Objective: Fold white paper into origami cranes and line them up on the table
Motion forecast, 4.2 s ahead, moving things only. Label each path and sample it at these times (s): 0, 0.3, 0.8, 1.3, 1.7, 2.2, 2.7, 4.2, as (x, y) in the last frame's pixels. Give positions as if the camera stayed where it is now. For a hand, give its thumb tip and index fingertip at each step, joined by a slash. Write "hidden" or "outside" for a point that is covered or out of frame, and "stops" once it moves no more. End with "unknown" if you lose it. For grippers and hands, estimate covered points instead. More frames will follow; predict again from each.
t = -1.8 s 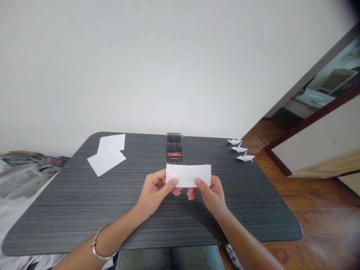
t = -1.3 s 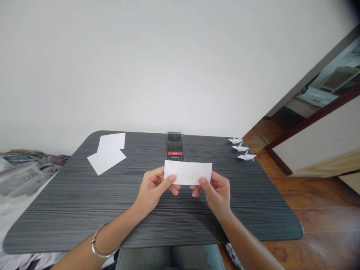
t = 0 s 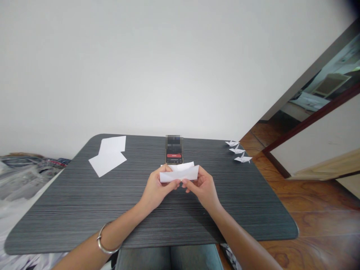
white origami paper sheet: (179, 173) (177, 172) (173, 167) (182, 172) (187, 168) (180, 173) (173, 172) (175, 171)
left hand: (183, 181)/(172, 180) (180, 180)/(171, 175) (176, 175)/(170, 166) (179, 180)/(174, 173) (174, 174)/(166, 170) (179, 177)/(175, 167) (174, 174)/(170, 166) (168, 169)/(169, 158)
right hand: (182, 181)/(185, 174) (186, 178)/(192, 174) (194, 172)/(195, 165) (184, 178)/(184, 185) (187, 174)/(188, 180) (181, 179)/(183, 185) (182, 181)/(186, 185) (186, 178)/(184, 178)

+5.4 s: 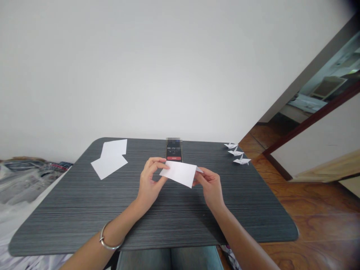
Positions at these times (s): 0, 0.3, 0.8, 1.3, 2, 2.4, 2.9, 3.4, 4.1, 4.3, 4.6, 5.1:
white origami paper sheet: (181, 173) (179, 174) (183, 170) (182, 175) (177, 176) (176, 180) (179, 184) (180, 184) (180, 187) (180, 188) (180, 189) (180, 191)
left hand: (167, 171)/(168, 171) (164, 168)/(167, 168) (176, 177)/(172, 158) (175, 178)/(177, 169) (173, 175)/(175, 172) (175, 176)/(178, 173) (180, 179)/(178, 182) (180, 180)/(182, 176) (179, 178)/(180, 177) (179, 177)/(180, 180) (180, 179)/(179, 182) (181, 181)/(178, 185)
right hand: (193, 171)/(190, 170) (199, 172)/(194, 169) (194, 173)/(195, 168) (190, 179)/(190, 169) (186, 179)/(182, 175) (184, 180)/(184, 183) (182, 181)/(185, 186) (184, 181)/(187, 187) (181, 180)/(181, 179) (182, 181)/(182, 181) (182, 181)/(184, 182) (183, 181)/(184, 186)

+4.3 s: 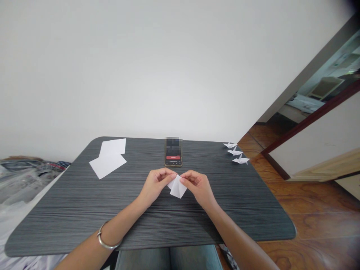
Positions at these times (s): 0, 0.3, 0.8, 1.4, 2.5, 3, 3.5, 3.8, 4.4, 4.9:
white origami paper sheet: (178, 187) (178, 188) (178, 190) (178, 197) (177, 187) (182, 179) (180, 174) (180, 172) (178, 181) (178, 184)
left hand: (177, 176)/(178, 179) (178, 178)/(177, 181) (179, 180)/(176, 184) (181, 182)/(177, 187) (179, 177)/(173, 183) (178, 178)/(178, 187) (177, 177)/(175, 166) (175, 177)/(171, 170) (177, 178)/(176, 178) (178, 179)/(179, 176)
right hand: (180, 180)/(180, 181) (180, 180)/(182, 181) (181, 180)/(183, 185) (181, 183)/(183, 189) (181, 180)/(183, 173) (189, 172)/(192, 166) (183, 178)/(185, 180) (187, 176)/(187, 179) (186, 181)/(183, 173) (182, 179)/(184, 178)

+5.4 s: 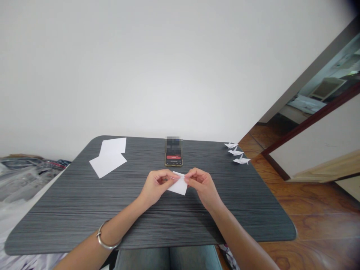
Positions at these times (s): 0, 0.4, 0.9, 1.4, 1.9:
left hand: (179, 180)/(180, 181) (175, 179)/(179, 181) (177, 180)/(178, 178) (174, 175)/(173, 178) (174, 173)/(170, 178)
right hand: (184, 179)/(187, 179) (189, 175)/(188, 175) (181, 180)/(183, 187) (182, 176)/(181, 182) (180, 179)/(178, 186)

